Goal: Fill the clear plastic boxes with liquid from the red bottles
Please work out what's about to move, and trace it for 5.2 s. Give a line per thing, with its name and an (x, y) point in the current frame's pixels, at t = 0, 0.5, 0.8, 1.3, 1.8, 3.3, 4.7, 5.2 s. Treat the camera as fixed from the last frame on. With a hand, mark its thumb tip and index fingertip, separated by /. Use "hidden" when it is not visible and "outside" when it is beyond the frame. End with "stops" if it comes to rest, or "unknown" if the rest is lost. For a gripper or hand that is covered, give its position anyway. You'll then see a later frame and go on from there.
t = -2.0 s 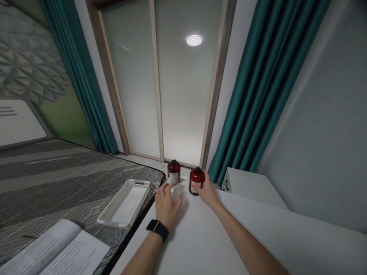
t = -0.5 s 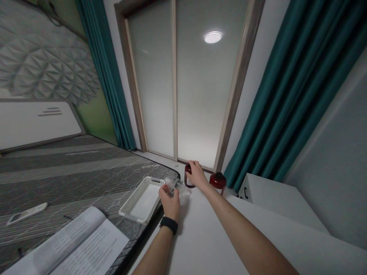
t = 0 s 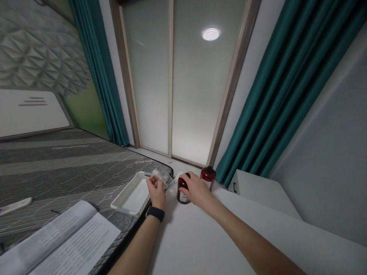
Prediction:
red bottle with white label: (183, 189) (219, 223) (246, 242) (260, 247) (259, 242) (272, 243) stops
clear plastic box: (162, 180) (198, 203) (221, 227) (230, 237) (231, 237) outside (251, 274) outside
white pump dispenser top: (168, 176) (200, 193) (223, 214) (230, 222) (234, 228) (258, 272) (258, 265) (257, 266)
black bottle cap: (187, 176) (224, 206) (256, 224) (268, 231) (268, 226) (280, 227) stops
left hand: (160, 181)/(157, 177) (195, 206)/(196, 193) (219, 233)/(221, 217) (226, 242)/(228, 222) (227, 248)/(227, 214) outside/(253, 254) outside/(251, 257) outside/(251, 259)
right hand: (182, 189)/(180, 179) (218, 224)/(212, 207) (246, 242)/(241, 224) (264, 256)/(275, 233) (264, 254)/(275, 230) outside/(255, 264) outside/(269, 247) (258, 272)/(269, 240)

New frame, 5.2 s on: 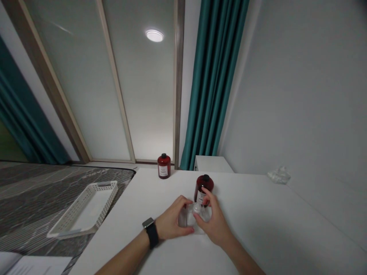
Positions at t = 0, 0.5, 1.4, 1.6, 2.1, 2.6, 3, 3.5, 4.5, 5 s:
white pump dispenser top: (197, 208) (197, 208) (197, 207) (198, 207) (198, 208) (198, 206) (205, 202) (210, 198) (210, 197) (215, 192)
right hand: (198, 212)/(202, 189) (196, 216)/(196, 193) (198, 215)/(200, 189) (203, 218)/(200, 192) (202, 220)/(196, 196) (198, 212)/(196, 197) (207, 204)/(205, 195) (211, 199)/(212, 190) (214, 194)/(215, 189) (219, 192)/(222, 191)

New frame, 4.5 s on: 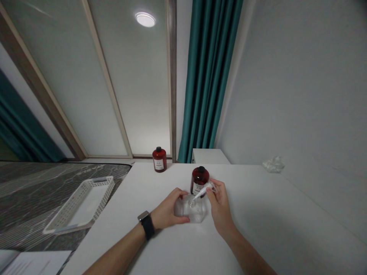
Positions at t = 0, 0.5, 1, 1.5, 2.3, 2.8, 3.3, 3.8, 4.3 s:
red bottle with white label: (200, 182) (200, 182) (200, 182) (200, 182) (200, 182) (200, 182) (200, 182) (192, 180) (171, 184)
white pump dispenser top: (205, 189) (209, 184) (222, 176) (224, 185) (221, 185) stops
black bottle cap: (202, 170) (202, 170) (202, 170) (202, 170) (202, 170) (202, 170) (202, 170) (193, 168) (171, 171)
left hand: (189, 222)/(189, 198) (188, 221)/(189, 198) (185, 219)/(189, 198) (184, 217)/(188, 196) (187, 220)/(187, 196) (179, 195)/(183, 189) (199, 180)/(197, 166) (197, 180)/(194, 167) (175, 182)/(172, 168)
right hand: (209, 186)/(211, 180) (214, 184)/(217, 182) (226, 177)/(227, 178) (221, 183)/(223, 184) (209, 186)/(211, 176) (213, 185)/(211, 179) (214, 185)/(211, 179) (213, 186)/(210, 181) (195, 211)/(192, 189)

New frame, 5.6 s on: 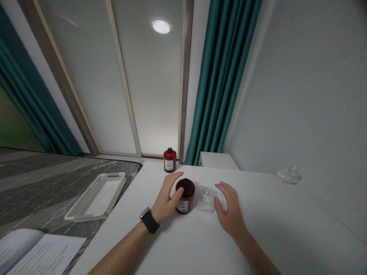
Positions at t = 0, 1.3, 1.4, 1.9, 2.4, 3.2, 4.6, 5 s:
red bottle with white label: (185, 197) (184, 207) (184, 208) (184, 209) stops
black bottle cap: (186, 183) (186, 193) (187, 194) stops
left hand: (180, 188)/(183, 175) (188, 195)/(191, 190) (190, 195)/(188, 191) (184, 194)/(190, 191) (185, 197)/(188, 192) (184, 196)/(186, 191) (184, 195)/(190, 193) (184, 195)/(187, 190)
right hand: (217, 197)/(216, 186) (187, 208)/(195, 187) (186, 208)/(195, 187) (192, 212)/(196, 190) (191, 217)/(198, 188) (192, 216)/(198, 191) (191, 216)/(193, 194) (191, 216)/(192, 194)

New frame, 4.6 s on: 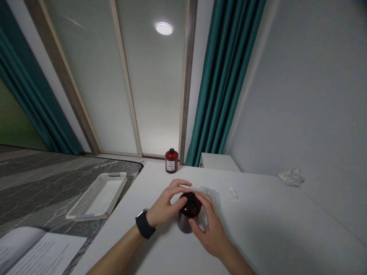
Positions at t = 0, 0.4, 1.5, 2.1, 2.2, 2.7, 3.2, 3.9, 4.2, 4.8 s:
black bottle cap: (191, 198) (191, 197) (188, 194) (194, 199) (195, 200) (214, 197) (221, 188) (219, 192) stops
left hand: (186, 196)/(193, 194) (187, 197)/(190, 192) (186, 197)/(187, 193) (192, 203)/(190, 202) (193, 204)/(191, 204) (189, 205)/(191, 190) (188, 221)/(191, 193) (189, 222)/(191, 194) (194, 224)/(190, 194) (183, 193)/(186, 193)
right hand: (194, 217)/(195, 195) (193, 217)/(194, 195) (193, 218)/(194, 195) (196, 207)/(193, 200) (197, 207)/(194, 201) (217, 202)/(215, 194) (222, 190)/(220, 184) (226, 191)/(222, 182) (227, 198)/(219, 193) (205, 215)/(201, 201)

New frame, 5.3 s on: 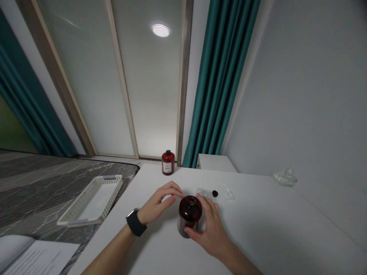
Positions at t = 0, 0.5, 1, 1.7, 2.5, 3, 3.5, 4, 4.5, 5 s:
red bottle with white label: (189, 217) (213, 223) (220, 221) (209, 203) (210, 205) (210, 205) (212, 207) (211, 208) (208, 207) (215, 212)
clear plastic box: (205, 196) (200, 199) (199, 202) (187, 204) stops
left hand: (178, 195)/(185, 199) (196, 204)/(199, 185) (195, 208)/(197, 189) (181, 213)/(185, 192) (181, 212)/(183, 191) (181, 212)/(184, 190) (181, 212)/(183, 191) (182, 213)/(183, 189) stops
right hand: (189, 225)/(196, 195) (215, 230)/(220, 203) (222, 229)/(226, 202) (214, 212)/(211, 186) (212, 209)/(213, 189) (206, 207)/(212, 189) (213, 208)/(217, 188) (210, 208)/(215, 190) (202, 210)/(212, 190) (210, 215)/(217, 191)

